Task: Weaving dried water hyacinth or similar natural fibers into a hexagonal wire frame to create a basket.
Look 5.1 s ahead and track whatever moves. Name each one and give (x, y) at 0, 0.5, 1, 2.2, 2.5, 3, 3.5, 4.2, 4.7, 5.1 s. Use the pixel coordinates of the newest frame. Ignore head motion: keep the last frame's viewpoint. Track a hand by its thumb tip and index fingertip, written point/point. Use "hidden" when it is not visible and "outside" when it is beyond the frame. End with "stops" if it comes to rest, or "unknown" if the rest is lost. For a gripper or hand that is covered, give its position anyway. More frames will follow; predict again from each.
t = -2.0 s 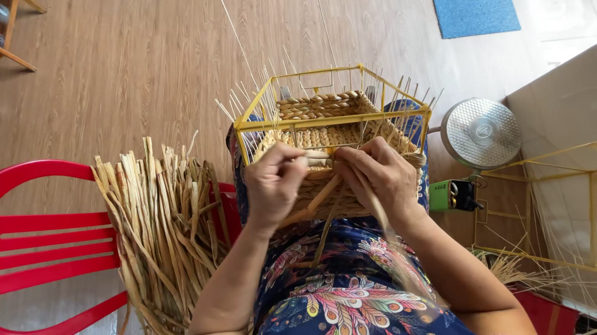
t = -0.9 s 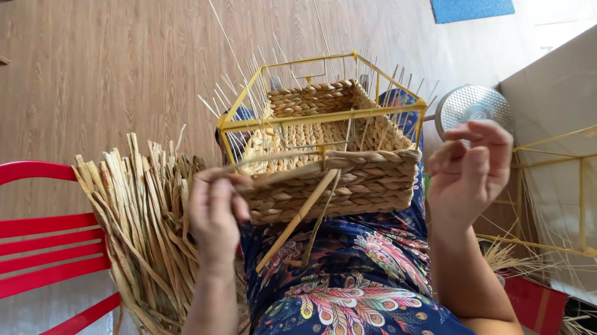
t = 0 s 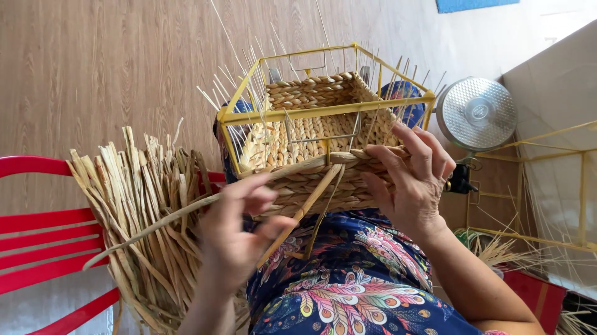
woven basket with yellow wire frame: (326, 135) (330, 135) (332, 136) (337, 137) stops
long pale dried fiber strand: (191, 207) (179, 217) hidden (272, 242) (318, 175) (149, 153) (163, 237) (160, 206) (169, 213) (186, 235)
short tan dried fiber strand: (300, 214) (298, 176) (297, 136) (276, 168) (264, 171) (256, 161) (248, 178) (295, 178) (259, 150) (279, 139)
left hand: (289, 221)/(267, 184) (290, 192)/(294, 178) (302, 173)/(313, 153) (272, 177)/(272, 168) (293, 190)/(304, 158) (272, 215)/(247, 188) (309, 187)/(306, 179) (283, 182)/(280, 177) (281, 259)/(255, 235) (278, 165)/(273, 148)
right hand: (365, 173)/(374, 149) (329, 191)/(323, 157) (331, 165)/(329, 148) (325, 156)/(327, 154) (342, 148)/(341, 136) (305, 163)/(309, 155) (311, 163)/(311, 155) (312, 169)/(307, 159) (286, 168)/(289, 160) (295, 164)/(294, 148)

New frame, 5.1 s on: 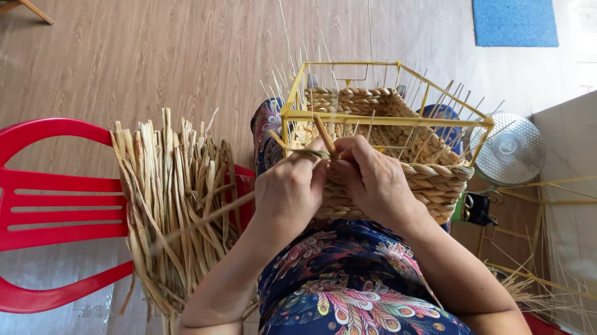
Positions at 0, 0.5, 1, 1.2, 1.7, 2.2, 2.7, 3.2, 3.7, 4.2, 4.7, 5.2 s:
woven basket with yellow wire frame: (380, 142) (378, 143) (380, 142) (378, 141) (377, 133) (377, 134) (386, 136) stops
long pale dried fiber strand: (219, 212) (326, 197) (301, 196) (293, 196) (268, 209) (268, 208) hidden hidden hidden hidden hidden hidden
short tan dried fiber strand: (325, 135) (299, 149) (313, 166) (302, 169) (296, 155) (296, 152) (332, 160) (337, 159) (292, 154) hidden hidden hidden
long cream dried fiber strand: hidden hidden hidden hidden (174, 149) (136, 249) (188, 206) (189, 195) (199, 206) (229, 155) (187, 94) (275, 147)
left hand: (320, 160)/(318, 143) (325, 199)/(327, 189) (308, 169)/(299, 162) (273, 161)/(268, 161) (185, 158)/(176, 162) (20, 126)/(16, 119) (322, 168)/(319, 158) (326, 164)/(321, 154) (301, 181)/(314, 149) (286, 167)/(271, 150) (302, 153)/(300, 111) (304, 143)/(311, 145)
right hand: (337, 162)/(339, 146) (322, 159)/(327, 151) (332, 159)/(335, 156) (337, 160)/(339, 155) (384, 165)/(379, 159) (337, 157)/(337, 134) (344, 171)/(348, 164) (340, 188)/(340, 179) (334, 147)/(339, 139) (316, 165)/(319, 156) (325, 159)/(325, 151) (331, 154)/(331, 149)

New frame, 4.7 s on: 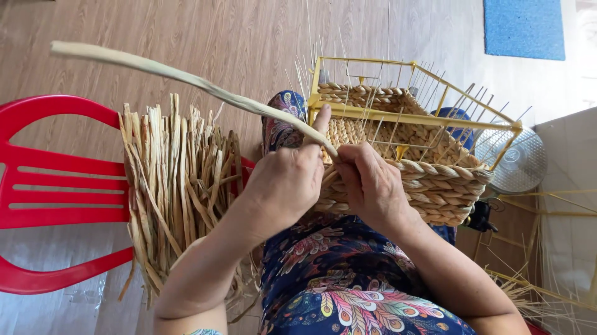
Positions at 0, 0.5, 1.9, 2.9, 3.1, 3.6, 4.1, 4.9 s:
long cream dried fiber strand: (205, 86) (289, 146) (262, 158) (214, 181) (213, 186) (249, 204) (407, 128) (159, 146)
left hand: (316, 154)/(318, 111) (320, 145)/(326, 147) (307, 181)/(293, 169) (304, 146)/(316, 137) (305, 145)/(314, 137) (285, 139)/(288, 126) (271, 138)/(277, 140) (103, 139)/(106, 133)
right hand: (340, 162)/(342, 154) (346, 158)/(347, 152) (311, 162)/(315, 153) (323, 175)/(321, 142) (317, 174)/(316, 145) (445, 171)/(438, 163) (504, 170)/(498, 165) (413, 184)/(405, 174)

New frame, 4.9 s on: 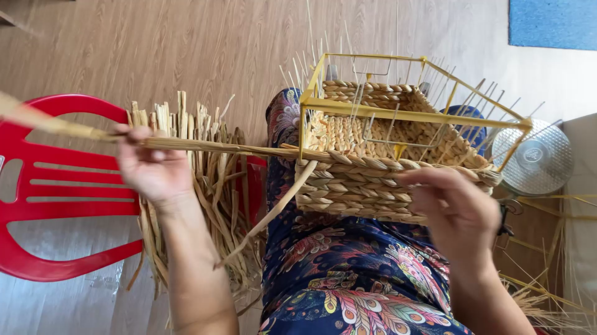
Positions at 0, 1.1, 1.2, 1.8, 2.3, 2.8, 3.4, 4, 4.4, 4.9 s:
woven basket with yellow wire frame: (403, 141) (411, 141) (415, 140) (430, 146) (383, 147) (394, 133) (361, 141) (376, 143) (397, 145) (391, 158)
long cream dried fiber strand: (173, 143) (171, 129) (185, 125) (391, 190) (422, 189) (422, 189) (456, 180) (417, 207) (398, 229) (398, 229)
left hand: (119, 137)/(121, 131) (304, 148)/(303, 147) (309, 144)/(306, 145) (274, 107)/(267, 95) (278, 137)/(279, 127) (294, 133)/(284, 118) (449, 158)/(447, 152) (428, 162)/(425, 157) (231, 118)/(232, 113) (188, 136)/(177, 139)
right hand: (422, 184)/(414, 174) (315, 154)/(314, 123) (307, 152)/(319, 116) (550, 166)/(560, 143) (497, 168)/(500, 150) (490, 156)/(498, 134) (481, 154)/(487, 148) (488, 157)/(493, 154) (533, 158)/(539, 150) (530, 178)/(533, 171)

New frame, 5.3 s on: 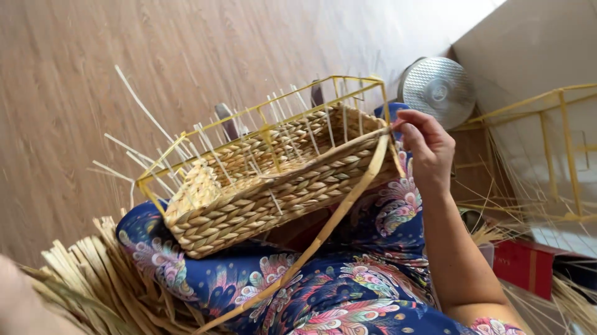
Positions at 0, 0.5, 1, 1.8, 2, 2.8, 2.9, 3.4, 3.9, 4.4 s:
woven basket with yellow wire frame: (275, 167) (267, 146) (255, 146) (252, 151) stops
long cream dried fiber strand: (317, 242) (315, 207) (317, 206) hidden hidden (238, 163) (228, 150) (213, 180) (316, 182) (209, 221)
thin olive dried fiber strand: (120, 226) (212, 206) (215, 209) (216, 212) (216, 214) (194, 227) (169, 238) (185, 262) (193, 208) (179, 215)
right hand: (405, 128)/(401, 118) (376, 122)/(378, 118) (367, 140)/(373, 134) (348, 109)/(353, 103) (348, 113)/(352, 108) (342, 122)/(342, 112) (345, 119)/(343, 109) (339, 122)/(333, 115) (336, 123)/(341, 116) (335, 132)/(329, 115)

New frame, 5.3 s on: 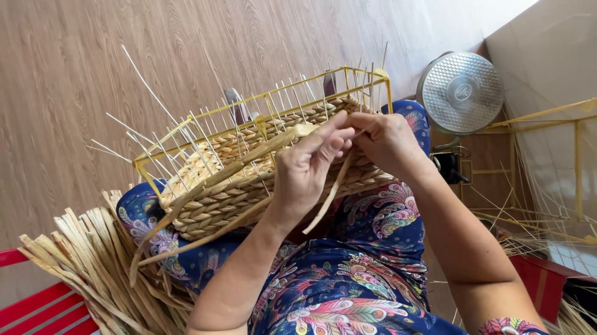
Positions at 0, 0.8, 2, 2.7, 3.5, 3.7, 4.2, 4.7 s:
long cream dried fiber strand: (219, 177) (227, 209) (202, 173) (207, 240) (212, 179) (207, 195) (172, 230) (171, 233)
thin olive dried fiber strand: (210, 237) (204, 210) (212, 260) (187, 222) (198, 236) (212, 241) (201, 253) (197, 203)
left hand: (339, 139)/(345, 125) (319, 159)/(316, 149) (331, 162)/(328, 147) (302, 170)/(307, 152) (311, 136)/(316, 132) (302, 151)/(299, 118) (308, 173)/(284, 170) (296, 172)/(287, 158)
right hand: (348, 132)/(343, 127) (344, 146)/(342, 127) (332, 142)/(327, 135) (331, 146)/(328, 129) (325, 137)/(322, 131) (321, 143)/(319, 140) (320, 143)/(324, 133) (305, 165)/(301, 148)

